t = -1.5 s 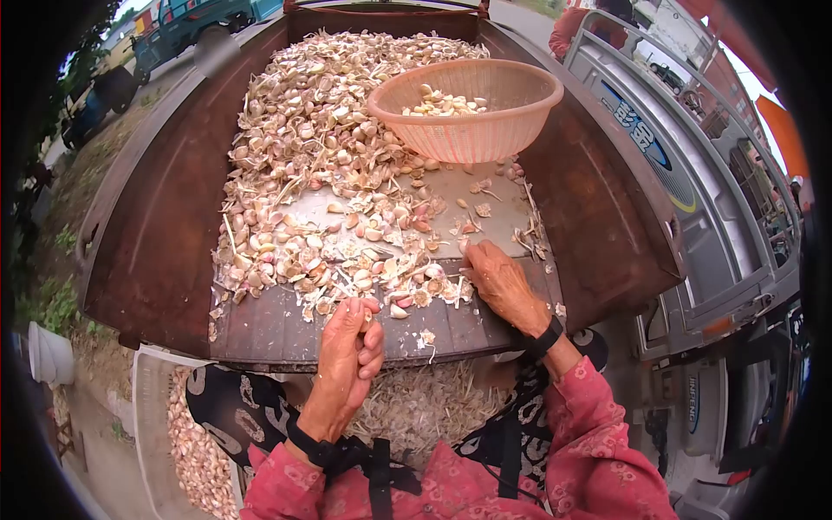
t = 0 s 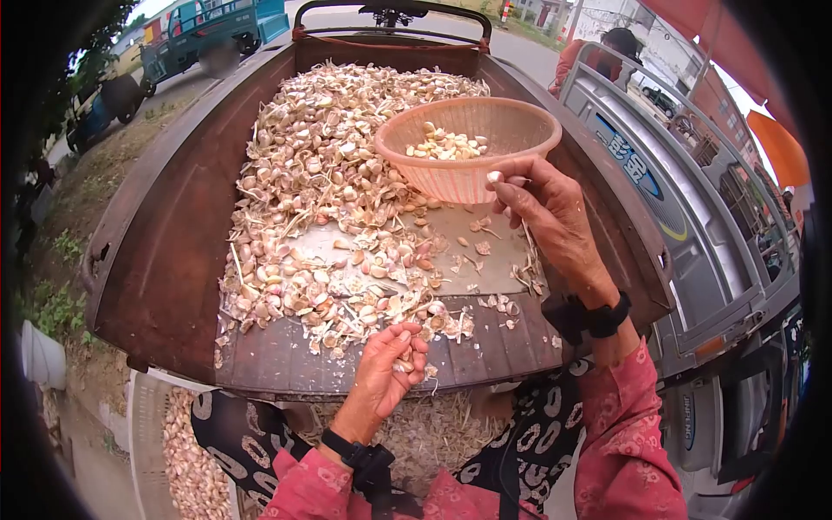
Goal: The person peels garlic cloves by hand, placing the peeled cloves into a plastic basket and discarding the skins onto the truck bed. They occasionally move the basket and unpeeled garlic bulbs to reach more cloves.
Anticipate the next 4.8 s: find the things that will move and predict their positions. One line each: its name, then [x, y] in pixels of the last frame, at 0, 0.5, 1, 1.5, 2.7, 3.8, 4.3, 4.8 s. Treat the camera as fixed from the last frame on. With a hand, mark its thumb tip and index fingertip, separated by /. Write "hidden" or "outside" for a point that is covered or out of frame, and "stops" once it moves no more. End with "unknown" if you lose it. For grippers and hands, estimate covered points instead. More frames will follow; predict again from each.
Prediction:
handful of garlic cloves: [404, 360] [402, 361] [406, 355] [413, 373] [365, 426] [362, 338] [377, 386] [418, 494]
left hand: [405, 334]/[416, 326] [404, 338]/[412, 328] [421, 342]/[426, 331] [431, 362]/[436, 362] [371, 438]/[384, 412] [351, 317]/[372, 310] [354, 322]/[367, 316] [430, 505]/[449, 489]
right hand: [498, 192]/[494, 175] [425, 263]/[420, 255] [425, 334]/[432, 329] [440, 355]/[445, 360] [432, 274]/[430, 262] [386, 291]/[388, 285] [382, 292]/[387, 284] [447, 304]/[444, 293]

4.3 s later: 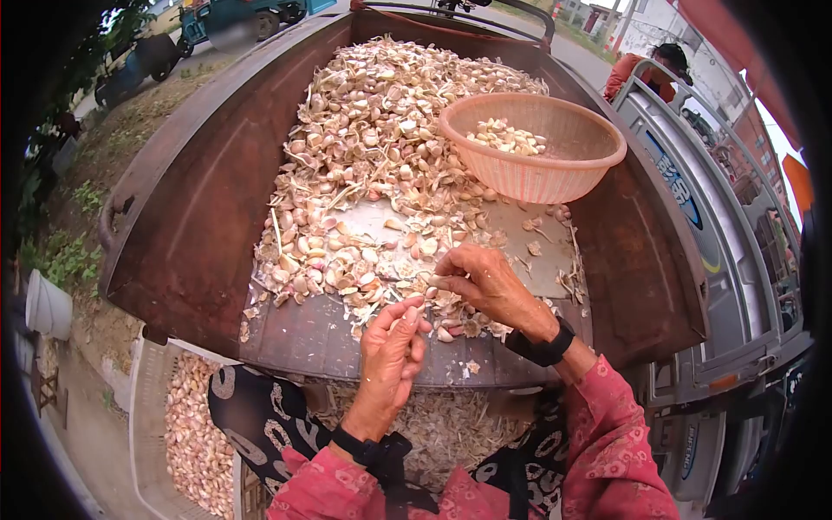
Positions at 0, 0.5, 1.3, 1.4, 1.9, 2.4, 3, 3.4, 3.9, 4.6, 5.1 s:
handful of garlic cloves: [445, 386] [513, 507] [452, 375] [454, 378] [447, 404] [438, 411] [429, 419] [337, 418] hidden hidden hidden
garlic clove: hidden hidden [477, 353] [478, 357] [488, 384] [478, 402] [468, 421] [456, 341] hidden hidden hidden
handful of garlic cloves: hidden hidden hidden hidden hidden hidden hidden hidden hidden [415, 360] outside
left hand: [410, 311]/[422, 305] [528, 517]/[537, 500] [449, 351]/[463, 356] [451, 351]/[467, 353] [485, 402]/[478, 378] unknown
right hand: [441, 282]/[447, 274] [501, 302]/[499, 290] [487, 355]/[487, 341] [482, 363]/[479, 352] [493, 409]/[499, 380] unknown

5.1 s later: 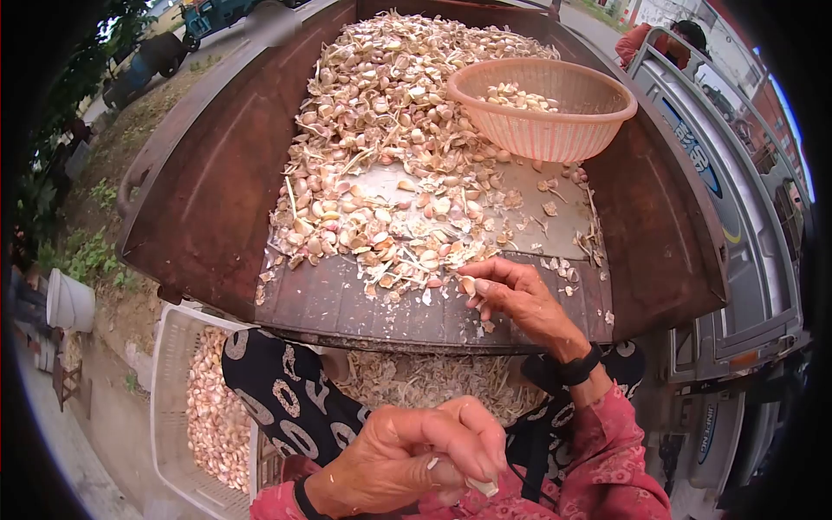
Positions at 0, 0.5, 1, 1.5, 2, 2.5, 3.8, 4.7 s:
handful of garlic cloves: [478, 485] [421, 375] [396, 323] [403, 307] [402, 305] [402, 304] [389, 337] hidden
left hand: [456, 471]/[468, 477] outside [383, 294]/[404, 296] [397, 275]/[418, 277] [394, 274]/[415, 274] [384, 277]/[409, 271] [392, 298]/[409, 295] outside
right hand: [478, 283]/[461, 276] [479, 290]/[464, 281] [435, 268]/[433, 253] [440, 269]/[437, 257] [446, 245]/[449, 241] [455, 250]/[458, 240] [449, 277]/[451, 272] [427, 284]/[433, 274]

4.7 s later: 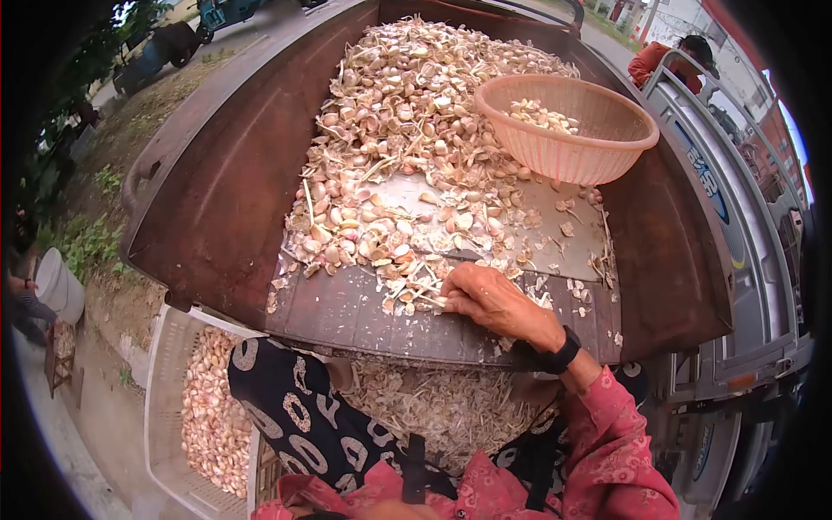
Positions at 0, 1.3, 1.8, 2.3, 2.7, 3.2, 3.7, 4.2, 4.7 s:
handful of garlic cloves: hidden [411, 357] [422, 359] [429, 333] [434, 319] [439, 316] [451, 315] [457, 313] [460, 311]
left hand: outside [411, 335]/[425, 304] [423, 337]/[440, 317] [424, 302]/[450, 296] [426, 287]/[446, 286] [431, 286]/[451, 284] [449, 288]/[464, 281] [456, 281]/[474, 284] [450, 276]/[475, 282]
right hand: [450, 302]/[456, 292] [466, 330]/[459, 312] outside [537, 498]/[546, 489] [500, 293]/[497, 280] [485, 274]/[492, 265] [513, 291]/[520, 283] [509, 278]/[510, 267] [506, 254]/[502, 245]

